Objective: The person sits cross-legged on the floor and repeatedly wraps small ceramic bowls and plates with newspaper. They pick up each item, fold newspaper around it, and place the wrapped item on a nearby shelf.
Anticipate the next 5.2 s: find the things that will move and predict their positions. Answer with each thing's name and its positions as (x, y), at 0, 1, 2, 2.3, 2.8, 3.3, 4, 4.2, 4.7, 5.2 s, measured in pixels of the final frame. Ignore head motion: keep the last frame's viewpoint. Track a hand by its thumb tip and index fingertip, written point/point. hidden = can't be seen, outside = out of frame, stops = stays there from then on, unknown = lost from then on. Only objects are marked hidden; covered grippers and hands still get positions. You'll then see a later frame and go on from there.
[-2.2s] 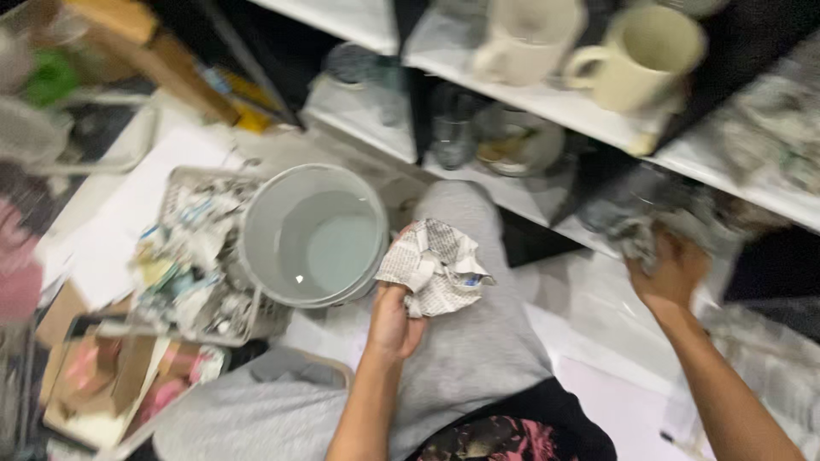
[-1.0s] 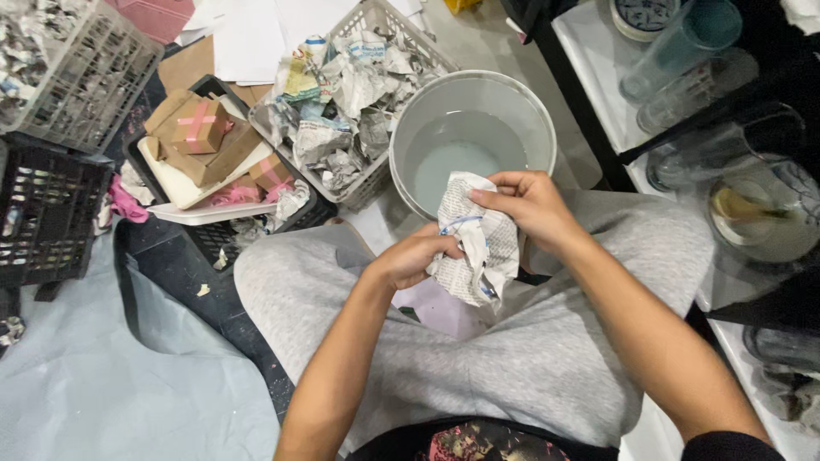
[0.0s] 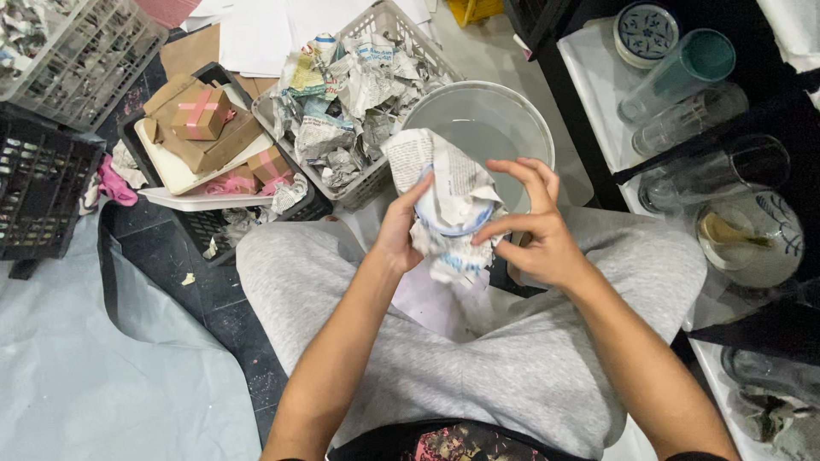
smaller newspaper sheet with blue logo: (448, 205) (455, 216) (465, 249) (465, 255) (493, 201) (510, 198) (480, 184) (464, 151) (472, 231) (500, 281)
small white dish with blue rim: (448, 220) (451, 220) (462, 208) (467, 211) (549, 51) outside (667, 2) stops
left hand: (427, 175)/(453, 172) (440, 180)/(468, 182) (430, 174)/(460, 179) (433, 177)/(461, 187) (477, 191)/(472, 184) (494, 176)/(498, 176) (473, 180)/(470, 174) (454, 173)/(450, 153) (418, 214)/(432, 201) (434, 293)/(472, 268)
right hand: (497, 248)/(478, 241) (496, 223)/(486, 197) (494, 196)/(502, 193) (492, 202)/(492, 199) (566, 92)/(557, 97) (602, 15)/(591, 21) (599, 14)/(584, 22) (537, 40)/(527, 56) (510, 192)/(496, 169) (517, 221)/(512, 229)

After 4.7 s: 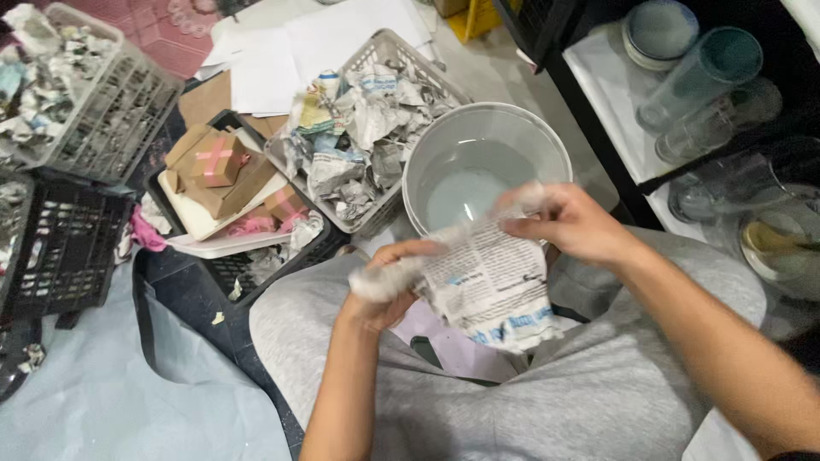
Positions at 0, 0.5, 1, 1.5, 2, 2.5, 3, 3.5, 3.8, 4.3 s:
smaller newspaper sheet with blue logo: (480, 275) (513, 328) (491, 235) (477, 244) (489, 243) (494, 234) (516, 272) (480, 260) (474, 253) (488, 255)
left hand: (426, 263)/(438, 247) (449, 348)/(484, 319) (464, 263)/(481, 236) (453, 261)/(445, 205) (452, 257)/(442, 251) (460, 263)/(456, 231) (472, 289)/(480, 255) (433, 220)/(472, 233) (450, 239)/(464, 237) (472, 256)/(474, 244)
right hand: (512, 236)/(496, 214) (523, 263)/(519, 272) (547, 174)/(523, 160) (507, 251)/(493, 201) (504, 232)/(505, 217) (511, 211)/(505, 204) (512, 235)/(502, 225) (501, 266)/(484, 250) (513, 246)/(493, 235) (522, 213)/(503, 211)

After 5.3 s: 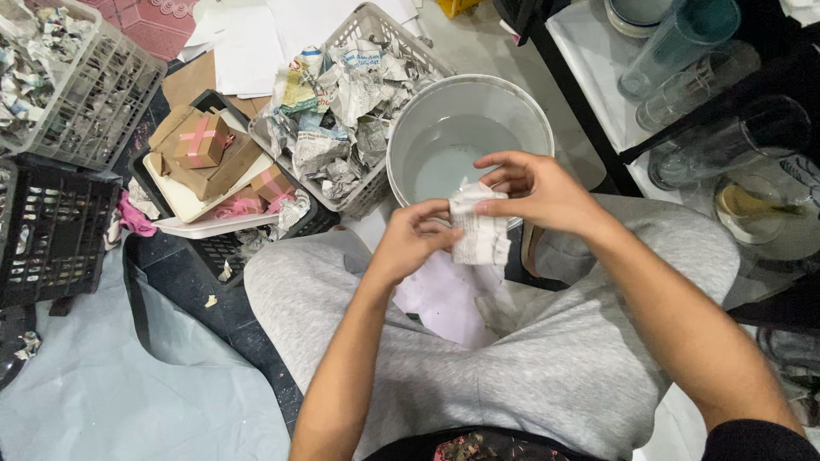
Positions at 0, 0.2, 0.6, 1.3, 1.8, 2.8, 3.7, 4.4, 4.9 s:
smaller newspaper sheet with blue logo: (479, 224) (473, 220) (474, 224) (460, 217) (472, 213) (443, 185) hidden hidden hidden
left hand: (461, 236)/(462, 207) (451, 226)/(453, 203) (441, 220)/(452, 199) (444, 217)/(448, 198) (452, 219)/(459, 212) (428, 194)/(424, 193) (323, 136)/(317, 120) (414, 161)/(403, 127) (538, 225)/(549, 206)
right hand: (484, 215)/(476, 174) (483, 217)/(475, 192) (496, 206)/(481, 200) (492, 218)/(475, 210) (480, 204)/(475, 202) (472, 186)/(459, 174) (378, 170)/(379, 161) (445, 199)/(445, 176) (626, 260)/(640, 243)

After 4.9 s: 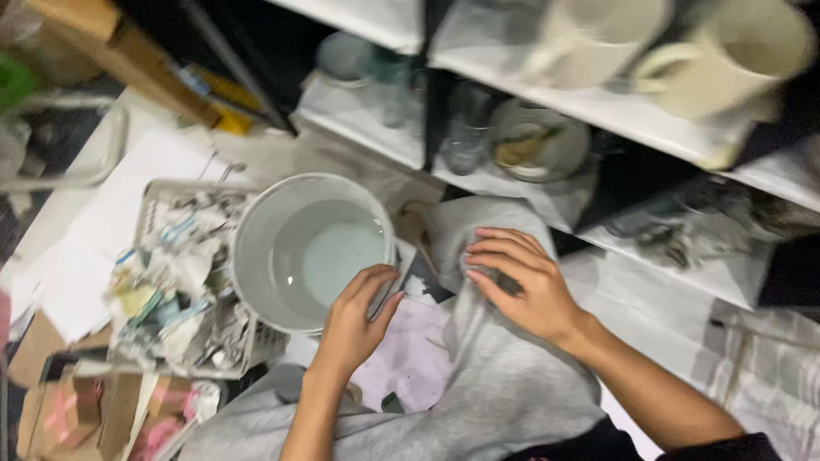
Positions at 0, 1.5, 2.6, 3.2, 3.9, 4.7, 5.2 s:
larger newspaper sheet with blue headline and photo: (698, 239) (662, 265) (353, 340) (280, 340) (263, 328) (257, 336) (255, 336)
left hand: (399, 295)/(396, 274) (622, 348)/(620, 327) (338, 329)/(337, 297) (274, 342)/(265, 321) (240, 337)/(234, 318) (239, 338)/(240, 315) (235, 341)/(229, 321)
right hand: (474, 277)/(471, 260) (683, 273)/(678, 286) (340, 311)/(328, 295) (319, 369)/(314, 351) (326, 344)/(324, 345) (312, 374)/(293, 341) (332, 318)/(329, 319)

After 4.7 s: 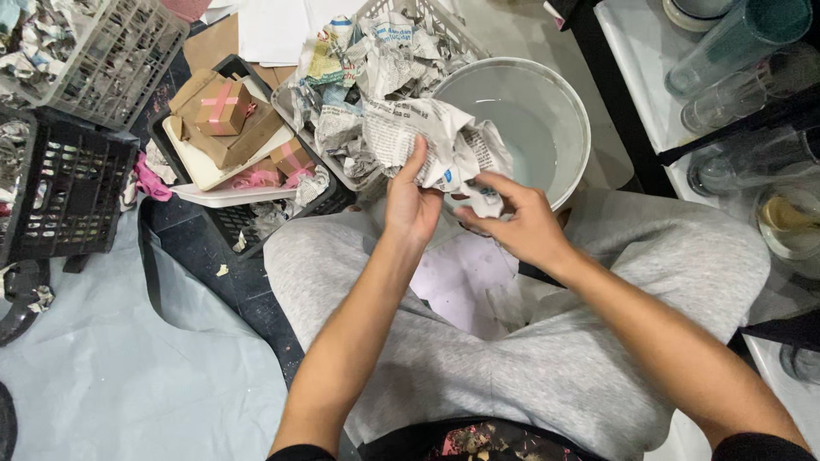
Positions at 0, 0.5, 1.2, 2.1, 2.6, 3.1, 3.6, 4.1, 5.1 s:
larger newspaper sheet with blue headline and photo: (436, 151) (433, 150) (486, 240) (506, 246) (508, 256) (507, 271) (508, 269) (515, 264) (518, 235)
left hand: (415, 142)/(422, 126) (414, 140)/(415, 123) (493, 228)/(506, 193) (489, 226)/(501, 208) (486, 251)/(504, 208) (491, 243)/(506, 226) (485, 249)/(495, 236) (480, 262)/(498, 227) (486, 231)/(495, 217)
right hand: (460, 214)/(465, 178) (508, 188)/(499, 187) (539, 200)/(520, 186) (574, 181)/(547, 167) (512, 218)/(501, 180) (504, 214)/(491, 197) (494, 195)/(495, 178) (525, 248)/(515, 229) (551, 165)/(565, 127)

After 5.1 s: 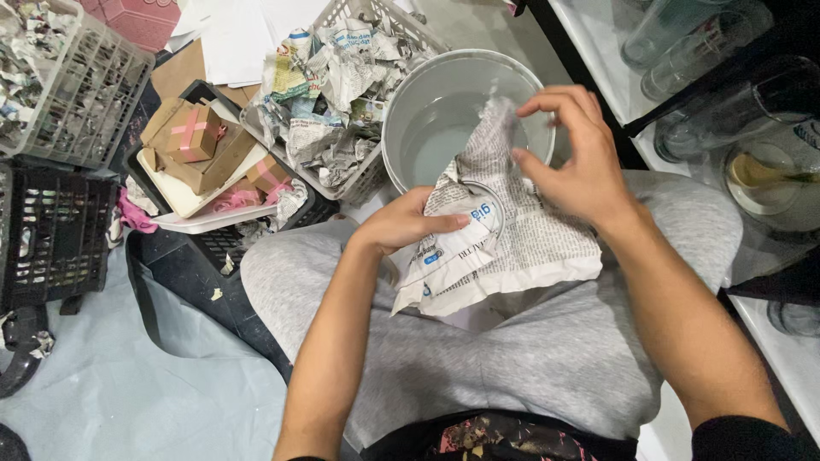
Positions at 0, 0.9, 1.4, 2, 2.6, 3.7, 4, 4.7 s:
larger newspaper sheet with blue headline and photo: (493, 224) (473, 186) (452, 135) (459, 152) (458, 168) (473, 168) (464, 182) (462, 169)
small white dish with dark rim: hidden (470, 176) (457, 138) (458, 158) (457, 164) outside outside outside
left hand: (463, 223)/(471, 208) (437, 177)/(452, 173) (354, 143)/(453, 138) (405, 152)/(447, 146) (395, 153)/(441, 140) (430, 147)/(475, 137) (431, 138)/(476, 130) (428, 134)/(476, 127)
right hand: (516, 151)/(524, 111) (530, 121)/(547, 92) (475, 163)/(491, 145) (433, 296)/(406, 246) (489, 160)/(496, 146) outside outside outside

